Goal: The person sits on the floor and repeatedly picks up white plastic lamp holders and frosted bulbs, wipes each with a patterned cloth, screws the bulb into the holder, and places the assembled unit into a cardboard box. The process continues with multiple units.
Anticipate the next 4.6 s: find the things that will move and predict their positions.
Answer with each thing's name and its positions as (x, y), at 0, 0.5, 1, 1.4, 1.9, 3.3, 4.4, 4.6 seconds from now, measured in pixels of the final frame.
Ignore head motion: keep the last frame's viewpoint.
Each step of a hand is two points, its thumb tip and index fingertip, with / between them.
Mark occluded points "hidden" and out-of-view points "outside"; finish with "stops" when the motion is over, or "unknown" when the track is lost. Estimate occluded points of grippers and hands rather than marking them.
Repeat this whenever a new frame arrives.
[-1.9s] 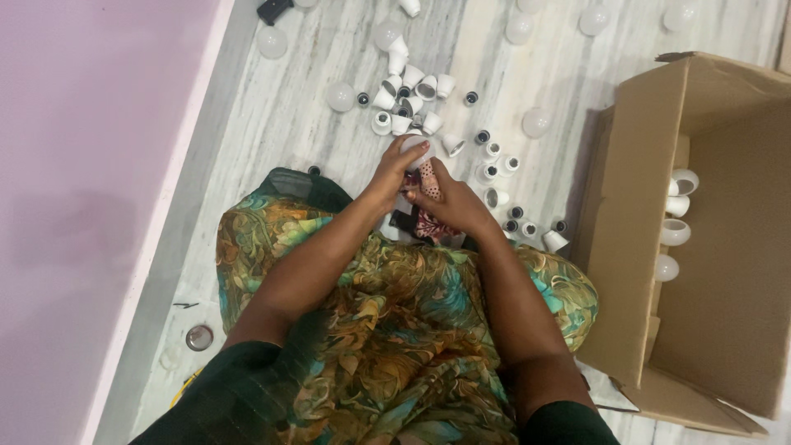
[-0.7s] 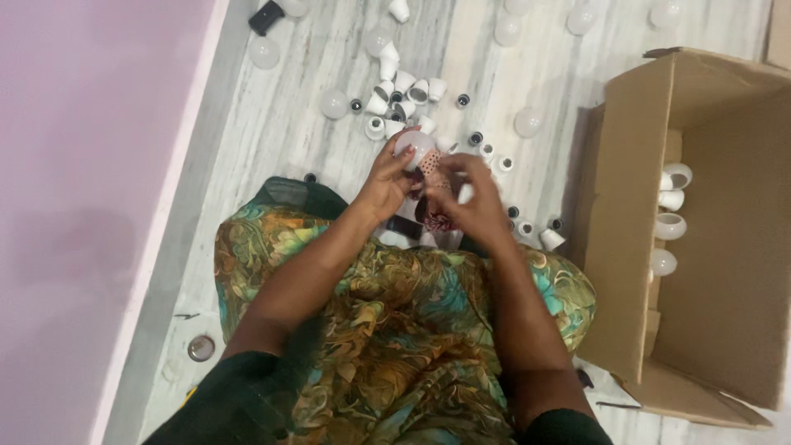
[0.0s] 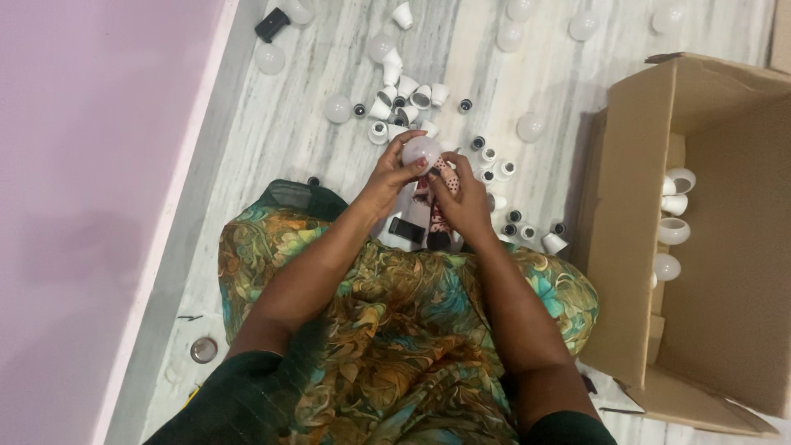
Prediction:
pink patterned cloth: (444, 192) (440, 190) (418, 189) (423, 193) (416, 191) (423, 191) (442, 182) (454, 180)
left hand: (425, 163)/(422, 135) (421, 159)/(420, 143) (422, 157)/(415, 152) (416, 146)/(421, 139) (414, 149)/(420, 142) (416, 153)/(419, 144) (415, 147)/(421, 122) (427, 172)/(427, 122)
right hand: (433, 179)/(445, 159) (429, 187)/(433, 163) (413, 204)/(427, 167) (413, 204)/(435, 164) (414, 215)/(416, 175) (425, 211)/(430, 165) (431, 174)/(441, 160) (445, 167)/(450, 159)

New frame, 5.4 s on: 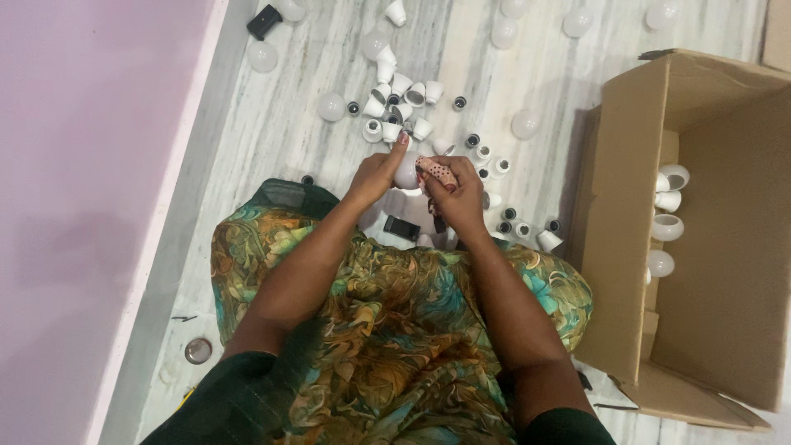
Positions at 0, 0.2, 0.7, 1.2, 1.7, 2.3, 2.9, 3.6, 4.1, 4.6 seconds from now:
frosted bulb dome: (408, 171) (409, 175) (424, 155) (414, 167) (421, 151) (413, 168) (418, 154) (409, 158) (416, 154) (421, 152)
pink patterned cloth: (436, 177) (437, 179) (454, 170) (445, 174) (450, 169) (445, 173) (451, 171) (438, 172) (447, 174) (449, 172)
left hand: (402, 139)/(402, 178) (403, 142)/(394, 186) (428, 175)/(424, 133) (405, 143)/(413, 175) (426, 175)/(417, 121) (404, 140)/(417, 162) (425, 174)/(418, 125) (420, 167)/(421, 141) (421, 165)/(419, 132) (413, 152)/(417, 131)
right hand: (426, 175)/(433, 161) (426, 176)/(433, 161) (444, 166)/(451, 154) (435, 168)/(443, 156) (441, 164)/(448, 153) (436, 168)/(444, 157) (439, 166)/(446, 155) (425, 175)/(439, 153) (432, 171)/(442, 154) (436, 169)/(445, 153)

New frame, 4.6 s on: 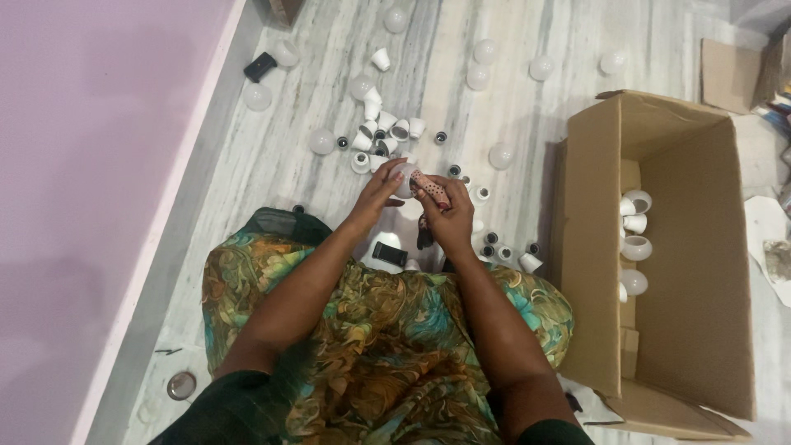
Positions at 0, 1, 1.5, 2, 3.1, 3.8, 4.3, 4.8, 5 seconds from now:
frosted bulb dome: (405, 179) (407, 176) (402, 181) (410, 188) (617, 244) stops
pink patterned cloth: (431, 195) (433, 194) (437, 192) (422, 239) (481, 193) (499, 195) (427, 224) (429, 158) (407, 160)
frosted bulb dome: (501, 156) (501, 156) (501, 156) (501, 156) hidden hidden (414, 176) stops
left hand: (398, 178)/(401, 160) (406, 189)/(403, 162) (395, 172)/(402, 181) (408, 187)/(407, 177) (410, 232)/(404, 219) (424, 229)/(419, 205) (415, 191)/(404, 163) (409, 182)/(402, 166) (409, 193)/(406, 179)
right hand: (420, 193)/(428, 178) (423, 191)/(432, 178) (435, 189)/(443, 180) (420, 210)/(423, 198) (479, 163)/(493, 149) (489, 173)/(511, 152) (419, 180)/(424, 187) (447, 171)/(447, 151) (399, 183)/(402, 166)

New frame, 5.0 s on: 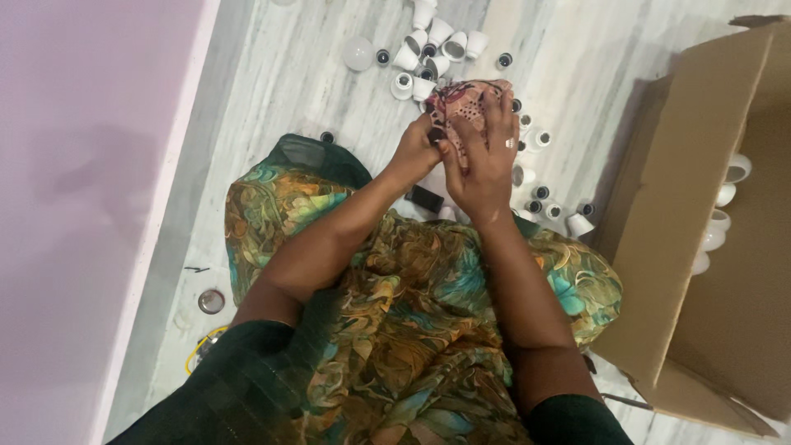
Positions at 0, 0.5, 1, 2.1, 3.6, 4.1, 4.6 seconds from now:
pink patterned cloth: (467, 109) (498, 123) (490, 138) (482, 126) (488, 145) (491, 153) (497, 143)
frosted bulb dome: (470, 123) (485, 142) (465, 108) (476, 135) (450, 122) (457, 151) (470, 121)
left hand: (459, 143)/(457, 123) (477, 169)/(479, 116) (470, 137)/(448, 85) (472, 151)/(468, 111) (457, 146)/(460, 90) (458, 174)/(485, 121) (471, 143)/(466, 86)
right hand: (453, 139)/(459, 116) (532, 115)/(508, 120) (512, 115)/(483, 107) (503, 123)/(497, 104) (497, 135)/(499, 120) (474, 157)/(495, 121) (479, 135)/(502, 117)

